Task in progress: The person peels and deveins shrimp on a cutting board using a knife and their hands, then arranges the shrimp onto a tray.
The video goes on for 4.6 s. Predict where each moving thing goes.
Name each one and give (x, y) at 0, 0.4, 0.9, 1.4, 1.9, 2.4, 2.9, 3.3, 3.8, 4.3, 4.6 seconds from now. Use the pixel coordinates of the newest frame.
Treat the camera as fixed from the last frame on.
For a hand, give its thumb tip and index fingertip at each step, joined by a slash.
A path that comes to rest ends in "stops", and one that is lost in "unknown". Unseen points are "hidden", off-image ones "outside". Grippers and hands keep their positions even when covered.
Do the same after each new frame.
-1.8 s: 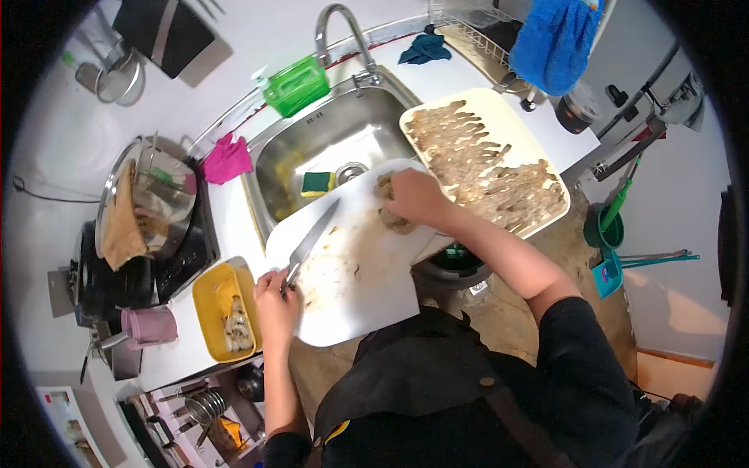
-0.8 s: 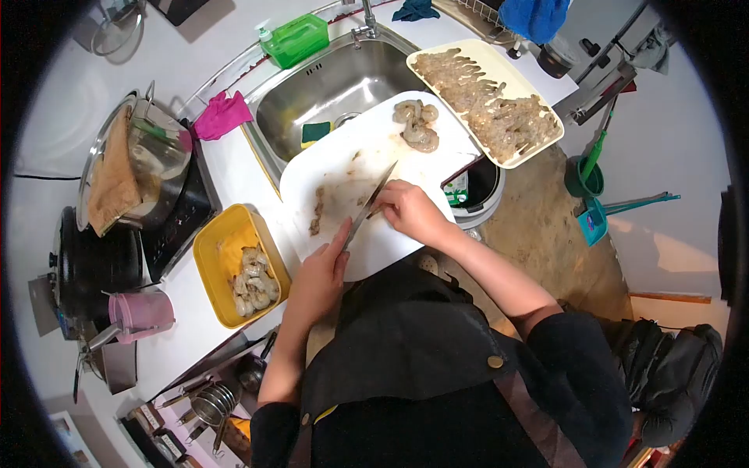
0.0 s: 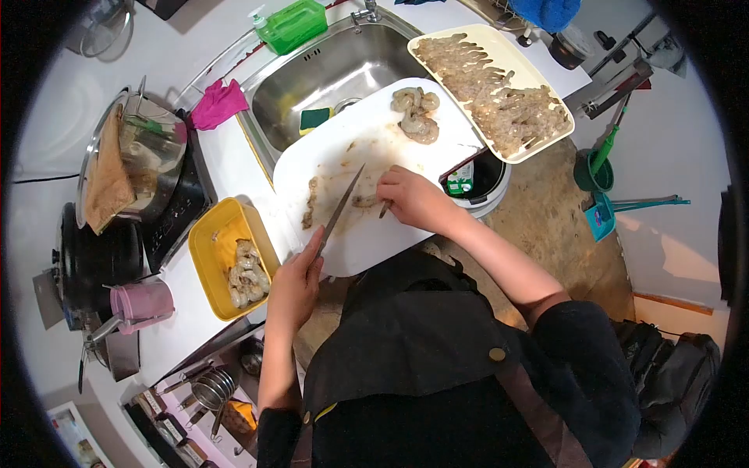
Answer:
steel kitchen knife: (334, 219) (307, 228) (326, 223) (341, 221) (349, 213) (337, 235) (347, 218) (331, 236) (343, 235) (318, 164) (319, 174)
raw peeled shrimp: (370, 201) (378, 189) (390, 195) (362, 212) (365, 205) (360, 205) (364, 204) (362, 203) (359, 204) (368, 201) (386, 197)
left hand: (321, 261)/(322, 228) (303, 272)/(296, 242) (318, 271)/(313, 238) (330, 266)/(327, 232) (333, 260)/(334, 226) (317, 284)/(319, 251) (331, 263)/(333, 229) (314, 288)/(312, 254) (328, 281)/(327, 248) (313, 198)/(316, 175) (372, 199)/(372, 192)
right hand: (395, 204)/(386, 201) (400, 183)/(392, 181) (421, 192)/(411, 191) (379, 208)/(366, 205) (375, 208)/(364, 203) (375, 197)/(365, 196) (375, 204)/(367, 200) (378, 200)/(369, 197) (377, 199)/(372, 197) (393, 199)/(386, 197) (404, 200)/(399, 191)

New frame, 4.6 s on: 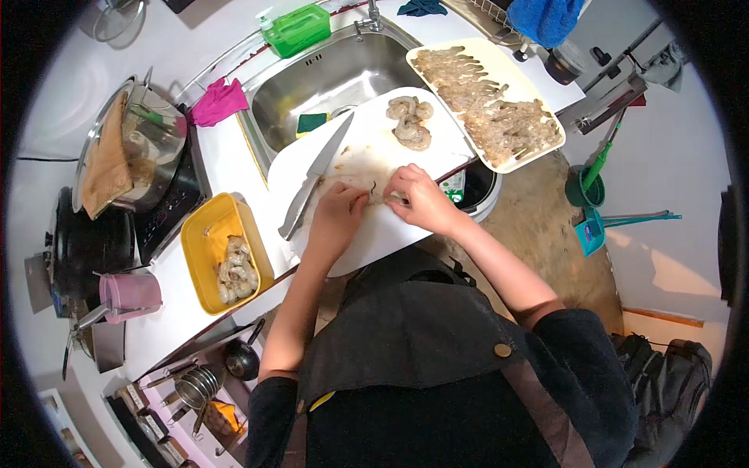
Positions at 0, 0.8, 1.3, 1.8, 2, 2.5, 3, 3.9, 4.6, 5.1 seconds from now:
raw peeled shrimp: (377, 200) (384, 209) (381, 209) (361, 216) (360, 216) (352, 222) (345, 221) (335, 221) (368, 214) (373, 211)
left hand: (363, 202)/(364, 194) (378, 215)/(379, 209) (367, 217)/(368, 208) (356, 221)/(357, 219) (353, 222)/(355, 216) (347, 230)/(346, 221) (339, 232)/(340, 219) (327, 232)/(325, 225) (355, 218)/(356, 213) (359, 214)/(361, 212)
right hand: (394, 204)/(390, 195) (392, 217)/(391, 211) (388, 216)/(384, 208) (371, 224)/(368, 217) (369, 223)/(367, 218) (357, 227)/(358, 225) (350, 227)/(352, 225) (345, 230)/(342, 226) (375, 217)/(372, 209) (380, 216)/(379, 212)

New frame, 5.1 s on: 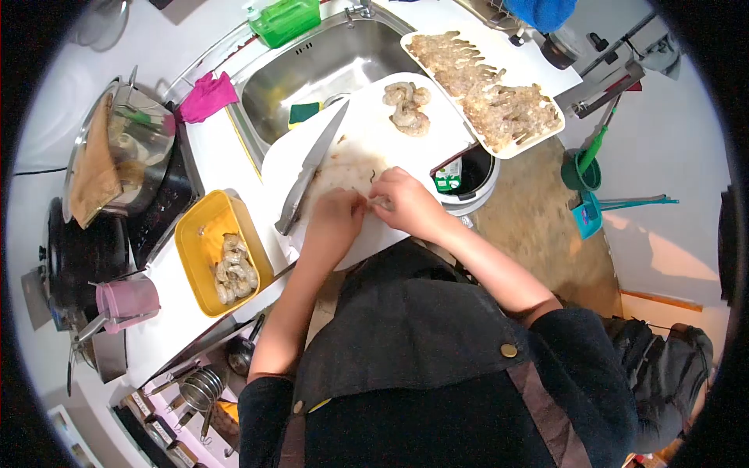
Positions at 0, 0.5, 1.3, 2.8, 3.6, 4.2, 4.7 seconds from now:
steel kitchen knife: (309, 167) (309, 167) (309, 167) (309, 164) (333, 175) (339, 213) (354, 199)
raw peeled shrimp: (373, 201) (376, 198) (344, 212) hidden hidden hidden hidden
raw peeled shrimp: hidden hidden hidden (401, 112) (356, 186) (360, 193) (366, 192)
left hand: (359, 205)/(361, 202) (369, 207)/(371, 204) (347, 218)/(348, 204) (297, 204)/(294, 181) (319, 217)/(312, 183) (316, 260)/(322, 227) (333, 244)/(337, 209)
right hand: (381, 206)/(380, 202) (387, 205)/(385, 202) (328, 186)/(323, 209) (395, 117)/(400, 115) (369, 188)/(363, 180) (378, 192)/(372, 186) (388, 187)/(373, 186)

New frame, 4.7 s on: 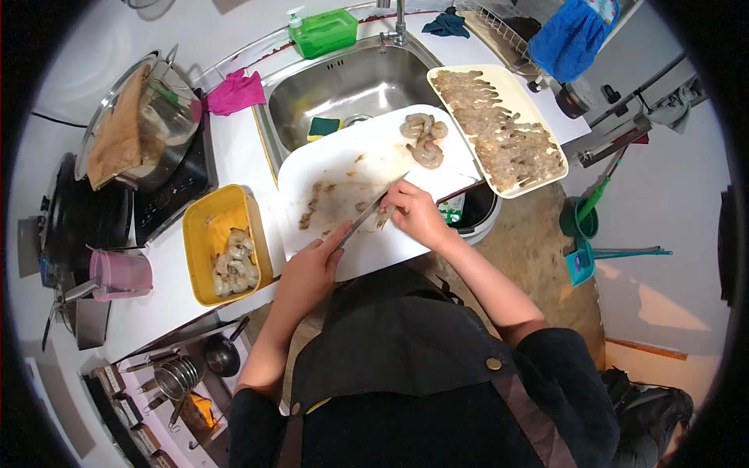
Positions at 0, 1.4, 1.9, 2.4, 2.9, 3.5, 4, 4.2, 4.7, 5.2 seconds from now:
steel kitchen knife: (363, 216) (316, 187) stops
raw peeled shrimp: (376, 212) (360, 188) (369, 192) (371, 203) (372, 203) (380, 201) (384, 214) (391, 214) (391, 214) (387, 210)
left hand: (338, 255)/(347, 223) (306, 229)/(313, 196) (338, 207)/(338, 196) (340, 215)/(340, 209) (342, 212)/(343, 208) (332, 211)/(334, 197) (370, 223)/(370, 216) (382, 221)/(382, 216) (383, 216)/(385, 212) (375, 211)/(378, 209)
right hand: (397, 210)/(383, 207) (361, 192)/(355, 186) (379, 190)/(376, 187) (399, 203)/(395, 200) (400, 202)/(397, 201) (406, 202)/(403, 199) (395, 217)/(390, 208) (398, 219)/(395, 210) (397, 225)/(397, 217) (393, 222)/(388, 208)

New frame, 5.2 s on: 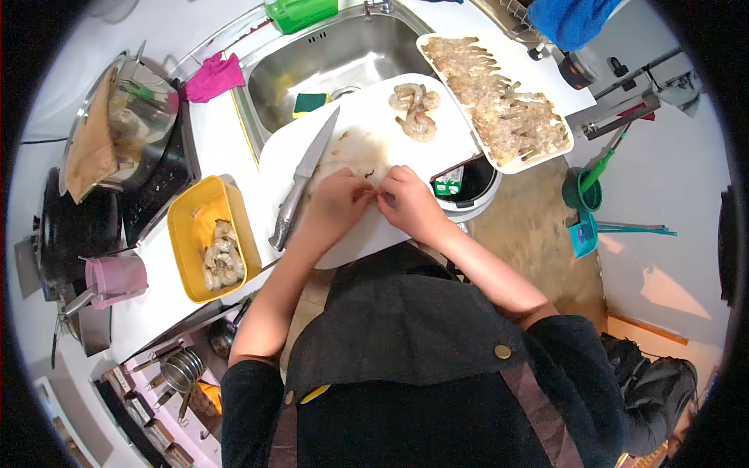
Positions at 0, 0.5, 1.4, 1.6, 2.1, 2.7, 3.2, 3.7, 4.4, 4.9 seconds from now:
raw peeled shrimp: (376, 191) (355, 193) (334, 192) (334, 191) (338, 192) (354, 194) (369, 193) (386, 195) (356, 179) (303, 214)
left hand: (362, 192)/(365, 190) (347, 194)/(349, 194) (331, 197)/(329, 192) (329, 197)/(327, 191) (325, 195)/(326, 189) (347, 197)/(350, 192) (359, 199)/(365, 191) (372, 191)/(370, 191) (344, 187)/(347, 176) (305, 229)/(311, 217)
right hand: (382, 203)/(377, 189) (361, 197)/(360, 195) (343, 204)/(340, 198) (345, 203)/(340, 197) (347, 195)/(346, 187) (359, 201)/(357, 194) (378, 200)/(370, 191) (400, 201)/(398, 198) (364, 174)/(374, 181) (327, 168)/(308, 177)

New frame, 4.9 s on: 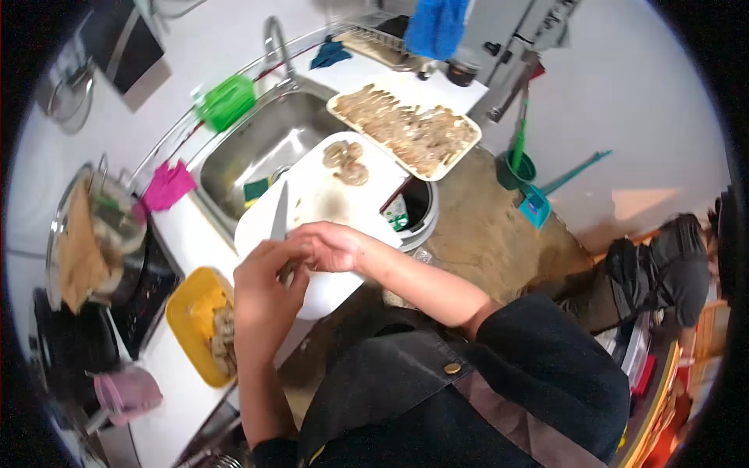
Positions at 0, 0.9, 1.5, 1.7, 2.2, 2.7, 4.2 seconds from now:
steel kitchen knife: (279, 230) (279, 230) (278, 227) (276, 232) (282, 223) (307, 251) (318, 246)
raw peeled shrimp: (293, 264) (427, 109) hidden hidden hidden hidden hidden
raw peeled shrimp: hidden (356, 168) (341, 164) (341, 175) (329, 193) (318, 244) (326, 230)
left hand: (302, 265)/(304, 254) (415, 114)/(417, 110) (285, 266)/(275, 244) (283, 272)/(270, 253) (294, 261)/(279, 245) (307, 289)/(302, 256) (315, 276)/(310, 242)
right hand: (296, 228)/(284, 240) (439, 100)/(434, 97) (352, 182)/(351, 176) (353, 181)/(353, 175) (342, 196)/(340, 192) (331, 239)/(324, 236) (334, 226)/(326, 225)

